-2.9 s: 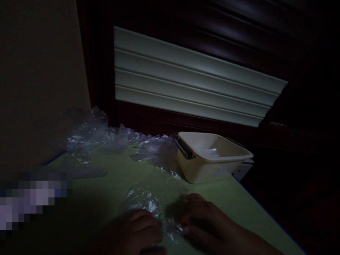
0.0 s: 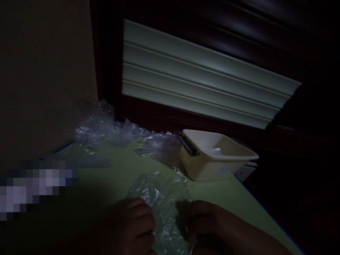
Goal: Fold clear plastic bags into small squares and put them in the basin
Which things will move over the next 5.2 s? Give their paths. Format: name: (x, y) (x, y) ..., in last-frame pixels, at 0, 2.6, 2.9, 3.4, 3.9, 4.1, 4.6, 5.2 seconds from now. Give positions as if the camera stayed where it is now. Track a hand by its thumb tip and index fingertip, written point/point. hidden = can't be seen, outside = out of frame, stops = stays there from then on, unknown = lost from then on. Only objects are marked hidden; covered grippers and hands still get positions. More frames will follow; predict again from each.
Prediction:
clear plastic bag: (164, 210) (165, 203) (161, 217) (165, 224) (163, 223) (165, 221) stops
left hand: (158, 246)/(146, 251) (157, 229)/(152, 237) (144, 202)/(144, 214) (146, 225)/(141, 236) (140, 188)/(144, 182) (143, 190)/(147, 184) (140, 191)/(143, 187) (144, 185)/(141, 189)
right hand: (194, 254)/(184, 253) (178, 236)/(171, 234) (187, 223)/(183, 223) (182, 221)/(170, 219) (182, 188)/(179, 188) (178, 188)/(176, 189) (181, 182)/(182, 187) (179, 187)/(178, 175)

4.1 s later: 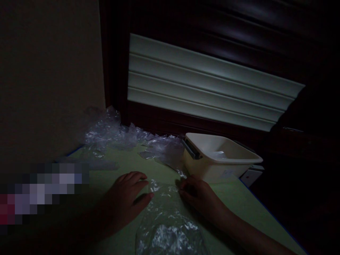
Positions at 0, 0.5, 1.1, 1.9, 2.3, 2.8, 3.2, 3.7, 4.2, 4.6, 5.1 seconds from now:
clear plastic bag: (169, 223) (171, 221) (169, 221) (167, 223) (167, 223) (168, 227) (169, 227) (170, 227) (171, 229) (174, 229) (174, 225)
left hand: (148, 192)/(151, 186) (145, 193)/(149, 189) (149, 187)/(146, 191) (147, 193)/(148, 196) (147, 192)/(149, 196) (141, 203)/(148, 208) (143, 217)/(144, 213) (148, 229)/(145, 220) (151, 231)/(146, 220) (148, 221)/(143, 220) (150, 199)/(153, 192)
right hand: (182, 190)/(180, 191) (185, 185)/(186, 190) (183, 190)/(182, 178) (182, 192)/(186, 195) (183, 194)/(184, 195) (188, 198)/(178, 204) (186, 203)/(178, 203) (184, 192)/(170, 190) (186, 203)/(175, 207) (182, 196)/(182, 193) (186, 187)/(190, 191)

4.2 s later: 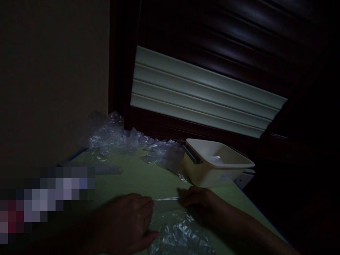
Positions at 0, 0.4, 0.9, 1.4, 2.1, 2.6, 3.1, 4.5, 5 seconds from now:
clear plastic bag: (176, 229) (178, 230) (178, 226) (171, 225) (170, 225) (171, 226) (172, 225) (170, 226) (168, 227)
left hand: (157, 232)/(151, 222) (154, 223)/(149, 222) (155, 202)/(158, 195) (154, 197)/(153, 202) (154, 199)/(154, 202) (154, 202)/(157, 196) (158, 213)/(160, 189) (150, 196)/(154, 203) (148, 197)/(154, 206)
right hand: (189, 205)/(178, 209) (184, 199)/(184, 196) (189, 190)/(192, 193) (186, 198)/(182, 192) (185, 202)/(183, 191) (185, 198)/(183, 195) (186, 195)/(183, 194) (188, 201)/(187, 203) (196, 224)/(180, 201)

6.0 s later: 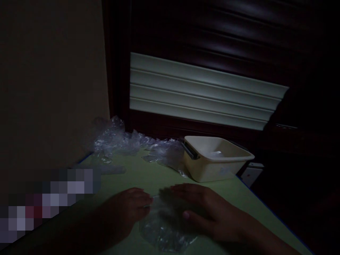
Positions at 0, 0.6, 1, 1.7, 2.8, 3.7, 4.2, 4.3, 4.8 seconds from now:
clear plastic bag: (166, 221) (166, 221) (164, 214) (161, 206) (159, 202) (162, 207) (154, 209) (154, 210) (149, 212)
left hand: (138, 207)/(152, 213) (133, 209)/(150, 215) (135, 208)/(146, 216) (145, 197)/(148, 182) (144, 193)/(142, 196) (140, 196)/(143, 204) (139, 196)/(150, 199) (136, 204)/(152, 203) (125, 248)/(148, 221)
right hand: (180, 221)/(165, 199) (195, 214)/(188, 210) (177, 197)/(179, 192) (176, 190)/(181, 188) (174, 201)/(174, 194) (188, 196)/(175, 186) (169, 247)/(156, 218) (169, 248)/(156, 218) (157, 251)/(156, 196)

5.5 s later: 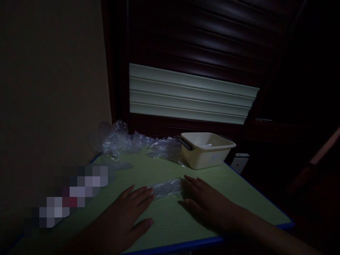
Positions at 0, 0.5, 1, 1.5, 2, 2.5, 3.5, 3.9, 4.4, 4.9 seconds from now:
clear plastic bag: (165, 189) (158, 188) (165, 190) (164, 187) (164, 183) (162, 188) (163, 185) (165, 187) (163, 193) (163, 195)
left hand: (148, 221)/(157, 199) (140, 208)/(154, 206) (161, 193)/(163, 200) (157, 198)/(163, 198) (156, 190)/(159, 187) (152, 191)/(160, 182) (152, 196)/(162, 190) (153, 190)/(159, 187) (152, 191)/(159, 186) (155, 191)/(155, 196)
right hand: (185, 202)/(180, 183) (170, 196)/(162, 194) (172, 191)/(164, 191) (172, 196)/(168, 198) (173, 189)/(173, 186) (171, 194)/(163, 194) (172, 195)/(167, 198) (171, 199)/(166, 188) (173, 194)/(164, 190) (171, 202)/(167, 204)

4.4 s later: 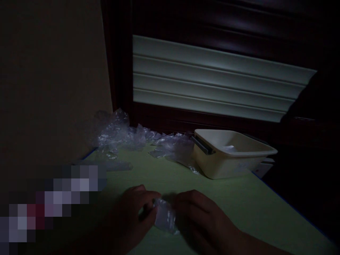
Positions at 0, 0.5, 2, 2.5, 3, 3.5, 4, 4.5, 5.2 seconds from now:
clear plastic bag: (166, 215) (166, 216) (173, 219) (172, 217) (238, 137) (233, 140) (217, 146) (212, 147) hidden
left hand: (151, 206)/(162, 200) (155, 208)/(155, 217) (164, 220)/(162, 226) (163, 218)/(165, 225) (204, 173)/(193, 187) (208, 155)/(218, 149) unknown
right hand: (181, 221)/(167, 213) (176, 231)/(171, 231) (176, 229)/(175, 209) (179, 204)/(177, 207) (249, 127)/(240, 135) (232, 133)/(235, 133) (223, 143)/(217, 142) (219, 147)/(216, 149) (165, 137)/(162, 137)

